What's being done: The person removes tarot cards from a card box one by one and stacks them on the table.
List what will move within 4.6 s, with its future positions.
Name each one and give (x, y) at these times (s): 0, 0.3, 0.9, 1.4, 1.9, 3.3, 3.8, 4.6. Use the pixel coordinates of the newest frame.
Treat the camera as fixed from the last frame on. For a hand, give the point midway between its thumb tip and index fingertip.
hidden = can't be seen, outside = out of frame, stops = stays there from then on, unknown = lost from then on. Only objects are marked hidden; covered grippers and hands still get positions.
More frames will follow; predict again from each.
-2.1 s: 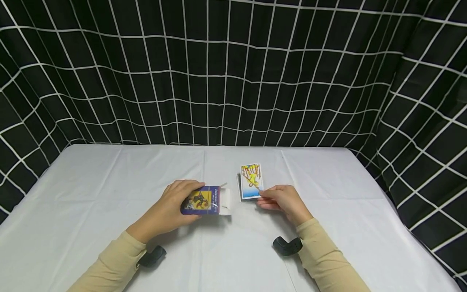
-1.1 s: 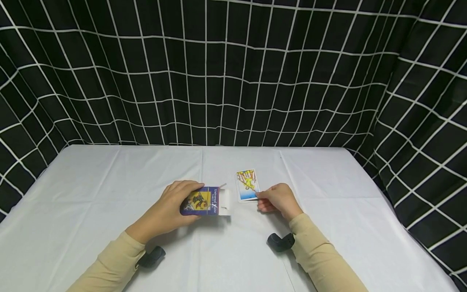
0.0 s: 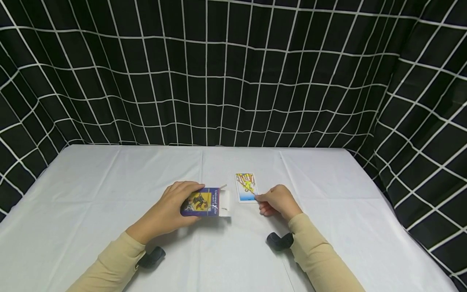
tarot card with angel and red cross flag: hidden hidden hidden hidden hidden (231, 208) (237, 209) (253, 194)
right hand: (266, 195) (262, 185) (242, 187) (236, 191) (236, 192) (248, 194) (257, 196) (273, 188)

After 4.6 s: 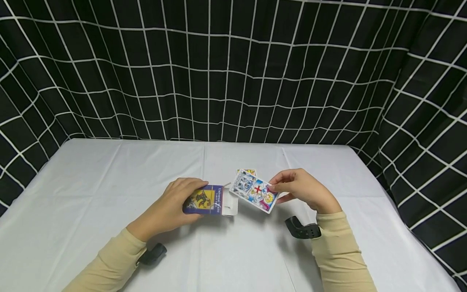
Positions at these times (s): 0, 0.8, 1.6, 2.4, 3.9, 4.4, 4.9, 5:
tarot card with angel and red cross flag: (255, 191) (254, 175) (252, 181) (250, 184) (250, 185) (248, 178) stops
right hand: (275, 185) (274, 179) (268, 184) (267, 189) (267, 189) (262, 175) (248, 183) (247, 184)

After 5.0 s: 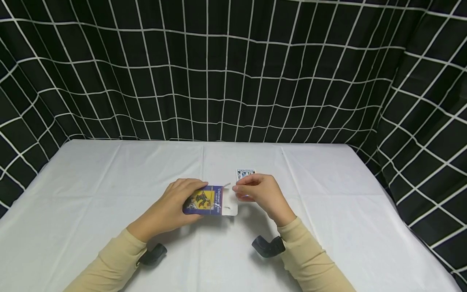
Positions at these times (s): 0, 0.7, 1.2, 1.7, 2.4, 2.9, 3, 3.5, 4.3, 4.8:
tarot card with red-robed king: hidden hidden hidden (227, 202) (230, 201) (233, 201) (233, 201) (238, 200) (250, 186) (254, 175)
right hand: (246, 184) (237, 190) (237, 191) (240, 189) (244, 187) (252, 185) (253, 185) (262, 185) (276, 177) (278, 176)

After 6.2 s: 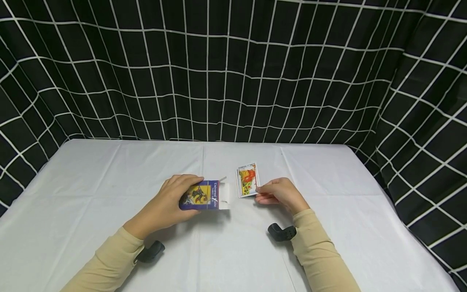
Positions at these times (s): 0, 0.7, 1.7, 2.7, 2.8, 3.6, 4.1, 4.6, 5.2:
right hand: (265, 187) (265, 191) (266, 191) (244, 181) (242, 183) (237, 189) (238, 188) (243, 184) (254, 181)

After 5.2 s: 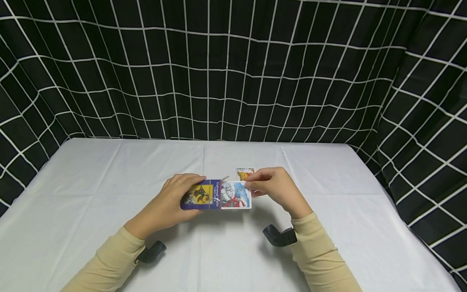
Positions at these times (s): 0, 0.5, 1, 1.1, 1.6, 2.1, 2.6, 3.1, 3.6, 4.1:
tarot card with knight on white horse: (233, 195) (239, 194) (250, 190) (251, 189) (254, 174) (253, 177) (253, 174) (247, 177) (249, 181) (248, 182)
right hand: (254, 180) (265, 179) (275, 177) (276, 176) (278, 171) (275, 178) (271, 183) (266, 185) (266, 189) (266, 192)

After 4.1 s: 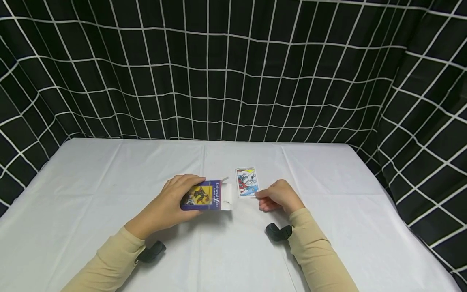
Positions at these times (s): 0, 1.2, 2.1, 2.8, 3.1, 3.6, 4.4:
right hand: (266, 192) (257, 180) (240, 186) (238, 188) (242, 185) (248, 181) (255, 181)

